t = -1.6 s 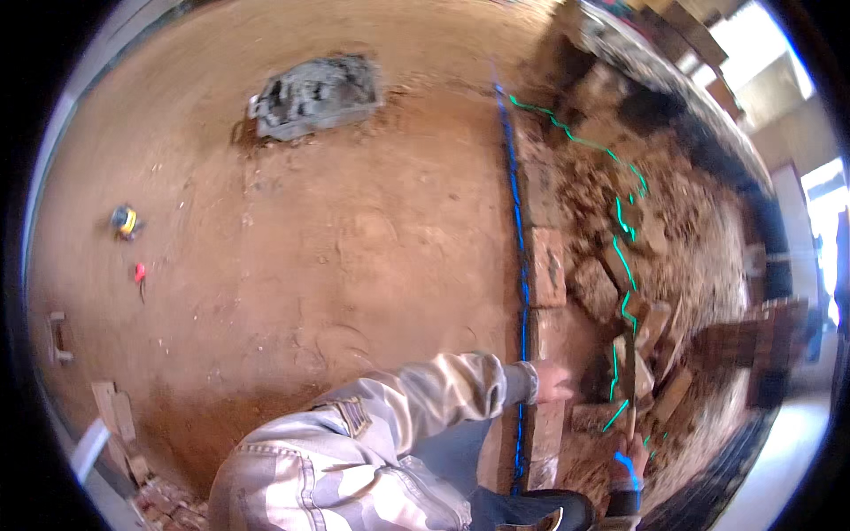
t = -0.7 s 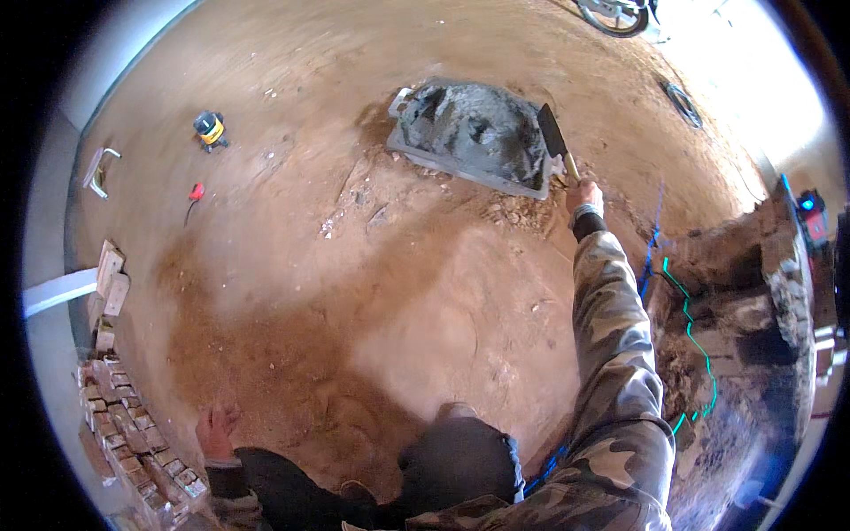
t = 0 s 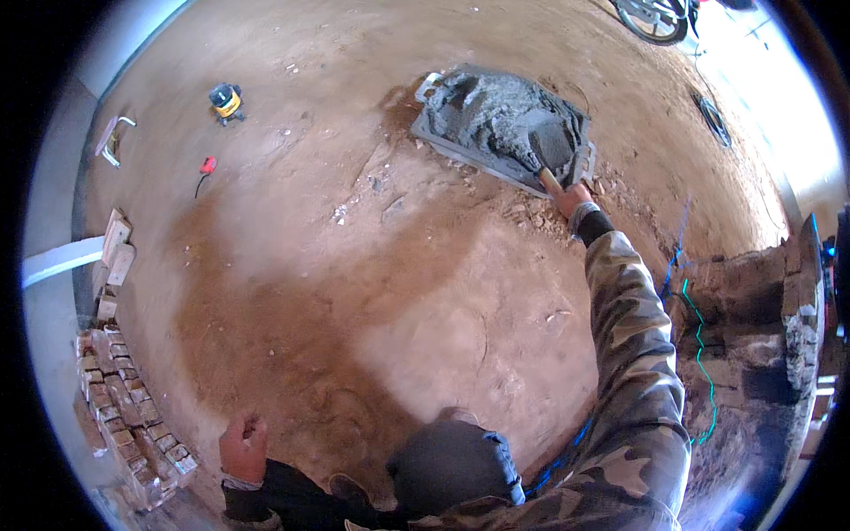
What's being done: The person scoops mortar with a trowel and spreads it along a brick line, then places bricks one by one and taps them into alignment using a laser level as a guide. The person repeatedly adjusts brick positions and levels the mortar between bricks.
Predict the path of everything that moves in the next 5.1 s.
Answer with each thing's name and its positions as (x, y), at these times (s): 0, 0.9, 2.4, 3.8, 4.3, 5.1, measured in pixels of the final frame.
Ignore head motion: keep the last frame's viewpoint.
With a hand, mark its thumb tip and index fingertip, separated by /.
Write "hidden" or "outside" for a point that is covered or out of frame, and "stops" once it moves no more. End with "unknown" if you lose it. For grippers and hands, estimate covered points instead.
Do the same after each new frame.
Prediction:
trowel with wooden handle: (549, 162) (554, 185) outside outside outside outside
left hand: (262, 427)/(255, 419) (375, 413)/(368, 392) outside outside stops
right hand: (541, 184)/(561, 202) (559, 238)/(547, 262) outside outside outside outside

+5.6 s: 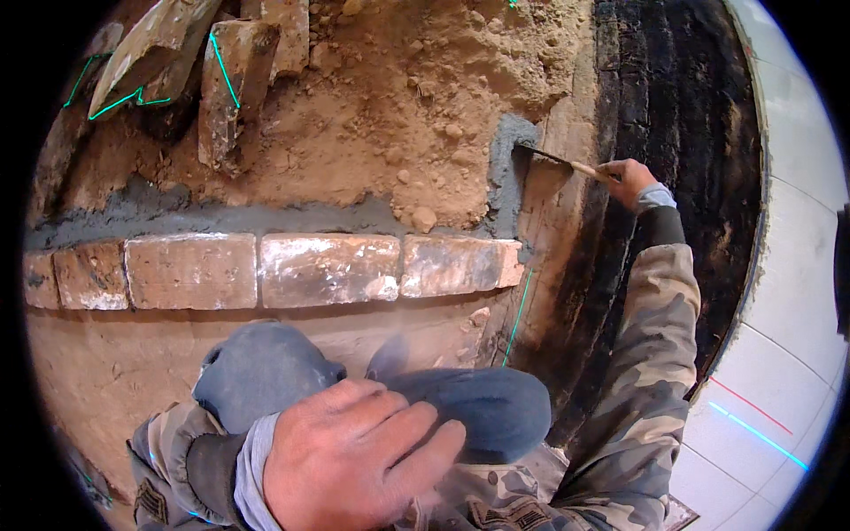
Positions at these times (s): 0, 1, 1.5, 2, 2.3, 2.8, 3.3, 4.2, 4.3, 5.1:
trowel with wooden handle: (563, 162) (551, 183) (557, 233) (525, 276) (496, 366) (457, 393) (447, 385) (520, 316) (525, 311) (529, 279)
reddish brick with white and dark stains: (235, 93) (235, 93) (246, 84) (445, 82) (539, 188) (527, 204) (527, 206) (527, 200) (527, 199) (525, 193)
left hand: (428, 491)/(448, 432) (318, 236)/(311, 191) (259, 108)/(228, 77) (435, 120)/(445, 51) (507, 171)/(564, 168) (508, 176)/(543, 200) (504, 177)/(540, 206) (501, 223)/(496, 189) stops
right hand: (608, 183)/(601, 171) (562, 235)/(566, 219) (535, 297)/(535, 296) (495, 330)/(490, 329) (465, 398)/(471, 392) (434, 430)/(439, 428) (428, 430)/(429, 424) (509, 379)/(508, 376) (512, 375)/(511, 371) (510, 349)/(510, 347)

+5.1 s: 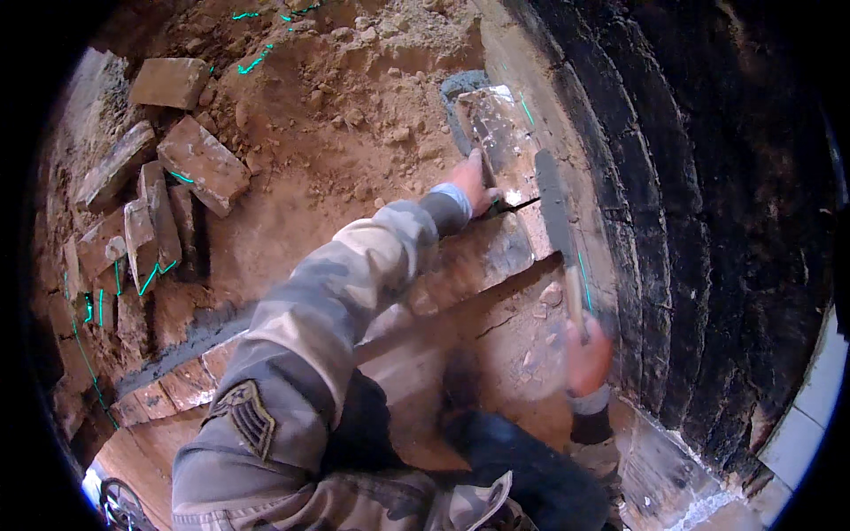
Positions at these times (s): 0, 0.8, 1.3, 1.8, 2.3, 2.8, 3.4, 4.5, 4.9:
trowel with wooden handle: (560, 232) (440, 174) (466, 212) (573, 260) (515, 127) (267, 257) (145, 485) (219, 524) (209, 518)
left hand: (500, 190)/(480, 158) (269, 505)/(251, 454) (277, 523)/(275, 467) (347, 484)/(364, 421) (288, 529)/(283, 506) (283, 502)/(264, 486) (187, 484)/(188, 474) outside outside
right hand: (569, 324)/(573, 319) (427, 182)/(419, 196) (443, 228)/(441, 233) (550, 323)/(544, 334) (496, 197)/(492, 192) (329, 309)/(340, 299) (149, 488)/(142, 477) (199, 515)/(197, 513) (195, 508)/(196, 508)

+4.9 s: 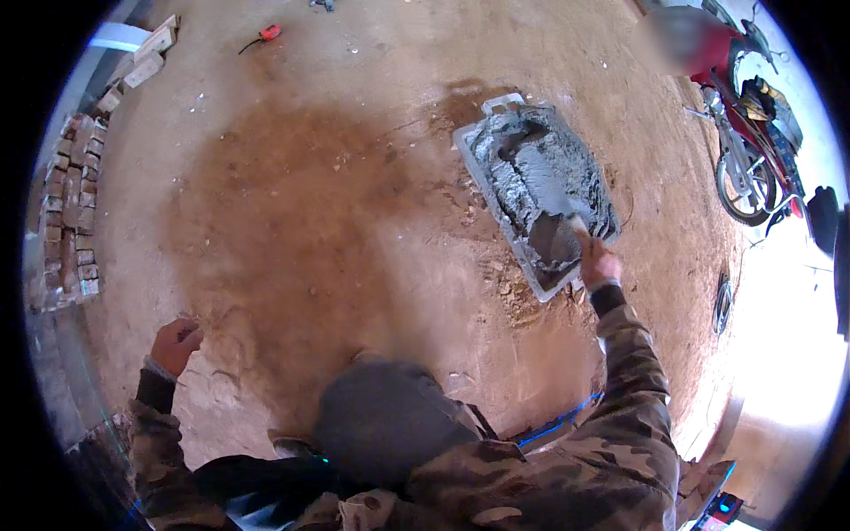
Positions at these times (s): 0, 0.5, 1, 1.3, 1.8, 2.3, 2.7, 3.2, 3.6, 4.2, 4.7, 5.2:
trowel with wooden handle: (564, 212) (527, 192) (537, 180) (498, 159) (162, 258) (113, 445) (163, 476) (160, 478) (151, 478) (152, 505) (139, 498) (138, 493)
left hand: (193, 334)/(191, 328) (180, 382)/(182, 374) (189, 398)/(188, 383) (234, 467)/(214, 442) (217, 432)/(212, 413) (146, 474)/(146, 466) outside outside outside outside outside outside
right hand: (574, 250)/(576, 242) (539, 214)/(542, 235) (560, 212)/(555, 233) (530, 196)/(527, 205) (194, 258)/(216, 272) (117, 436)/(125, 434) (167, 467)/(172, 464) (162, 469)/(165, 465) (146, 462)/(143, 454) (132, 489)/(139, 497) (125, 492)/(130, 493) (116, 480)/(122, 485)

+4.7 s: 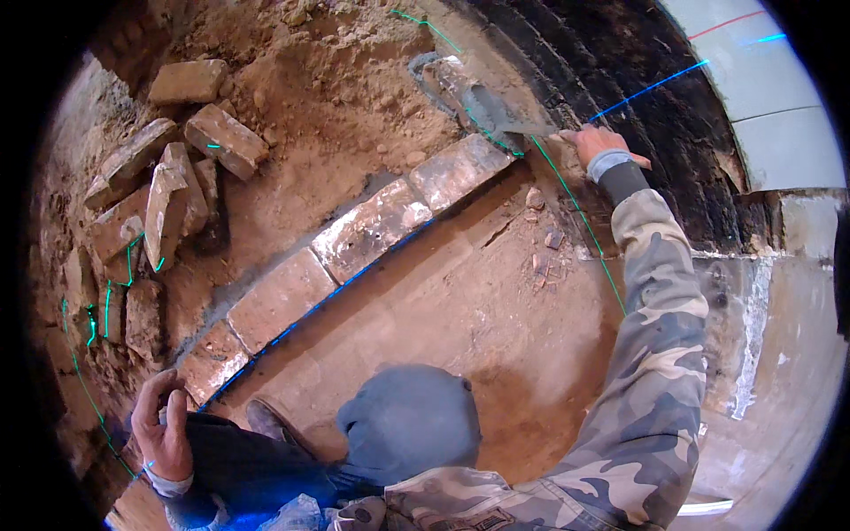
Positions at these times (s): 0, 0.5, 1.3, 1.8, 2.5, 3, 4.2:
trowel with wooden handle: (542, 131) (541, 143) (549, 141) (571, 146) (485, 181) (493, 156) (491, 136)
left hand: (172, 395)/(173, 380) (176, 396)/(173, 378) (178, 394)/(175, 375) (183, 383)/(180, 367) (178, 385)/(178, 376) (173, 400)/(175, 385) (164, 428)/(162, 409)
right hand: (576, 144)/(565, 135) (594, 167)/(582, 148) (592, 157)/(592, 147) (595, 181)/(600, 175) (491, 183)/(472, 196) (469, 179)/(459, 188) (519, 160)/(534, 163)

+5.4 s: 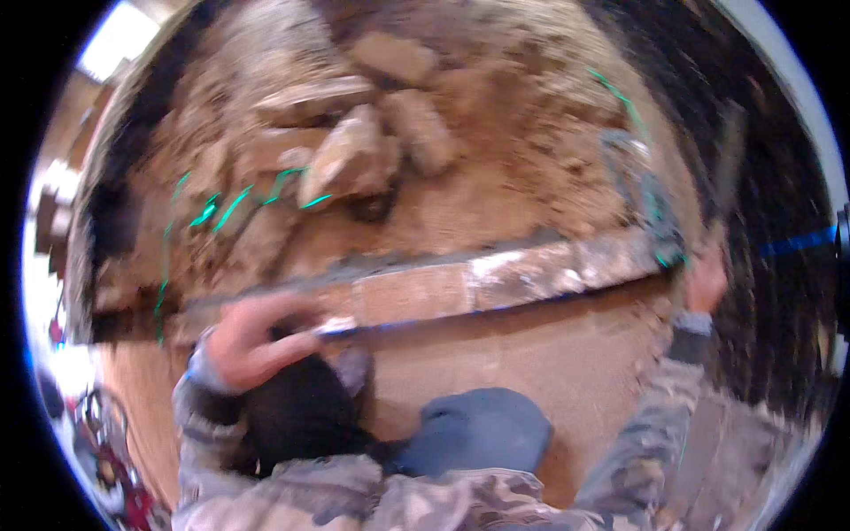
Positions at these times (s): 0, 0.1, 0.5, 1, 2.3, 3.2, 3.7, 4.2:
trowel with wooden handle: (724, 192) (726, 201) (657, 212) (535, 304) (457, 221) (483, 338) (512, 352) (653, 328)
orange-brown brick with whitish edges: (345, 157) (345, 157) (345, 157) (348, 148) (390, 238) (650, 199) (656, 224) (523, 182)
left hand: (310, 346)/(313, 320) (315, 336)/(321, 312) (322, 255)/(331, 244) (338, 183)/(327, 138) (360, 266)/(417, 210) (639, 200)/(675, 185) (641, 222)/(675, 216) (511, 192)/(528, 159)
right hand: (699, 249)/(693, 243) (694, 246)/(683, 245) (643, 261)/(623, 284) (535, 365)/(521, 381) (490, 314)/(472, 353) (524, 396)/(520, 407) (530, 408)/(525, 416) (630, 374)/(630, 376)

